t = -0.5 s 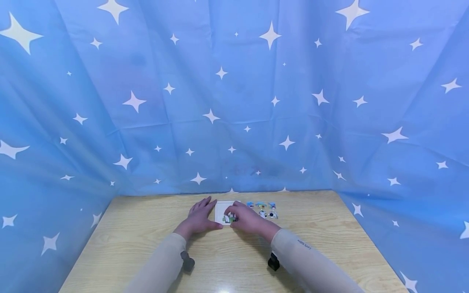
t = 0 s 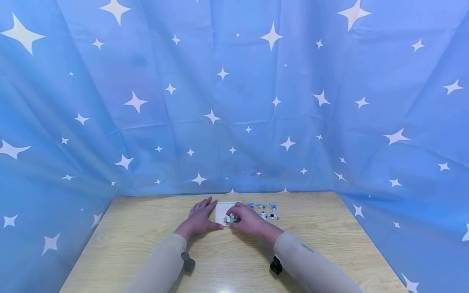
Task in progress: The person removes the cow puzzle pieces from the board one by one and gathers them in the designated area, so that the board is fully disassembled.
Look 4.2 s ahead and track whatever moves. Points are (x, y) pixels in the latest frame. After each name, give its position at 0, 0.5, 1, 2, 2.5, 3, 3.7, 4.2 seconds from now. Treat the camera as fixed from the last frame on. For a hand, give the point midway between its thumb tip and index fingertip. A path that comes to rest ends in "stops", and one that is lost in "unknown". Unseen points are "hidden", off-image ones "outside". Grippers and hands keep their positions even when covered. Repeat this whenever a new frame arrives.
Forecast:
white and green cow puzzle piece: (229, 218) (235, 217) (243, 217) (262, 221) (265, 224) stops
right hand: (234, 221) (238, 218) (246, 218) (264, 223) (269, 226) stops

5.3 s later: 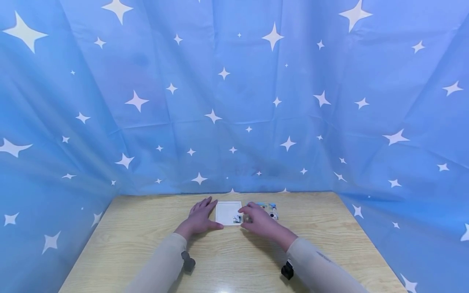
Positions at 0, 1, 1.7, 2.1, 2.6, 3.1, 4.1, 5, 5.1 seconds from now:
white, black and green corner puzzle piece: (237, 220) (237, 220) (238, 219) (239, 219) (247, 218) (259, 218) (275, 222) stops
right hand: (245, 220) (240, 222) (241, 222) (241, 223) (250, 220) (261, 221) (277, 224) (280, 227) (280, 227)

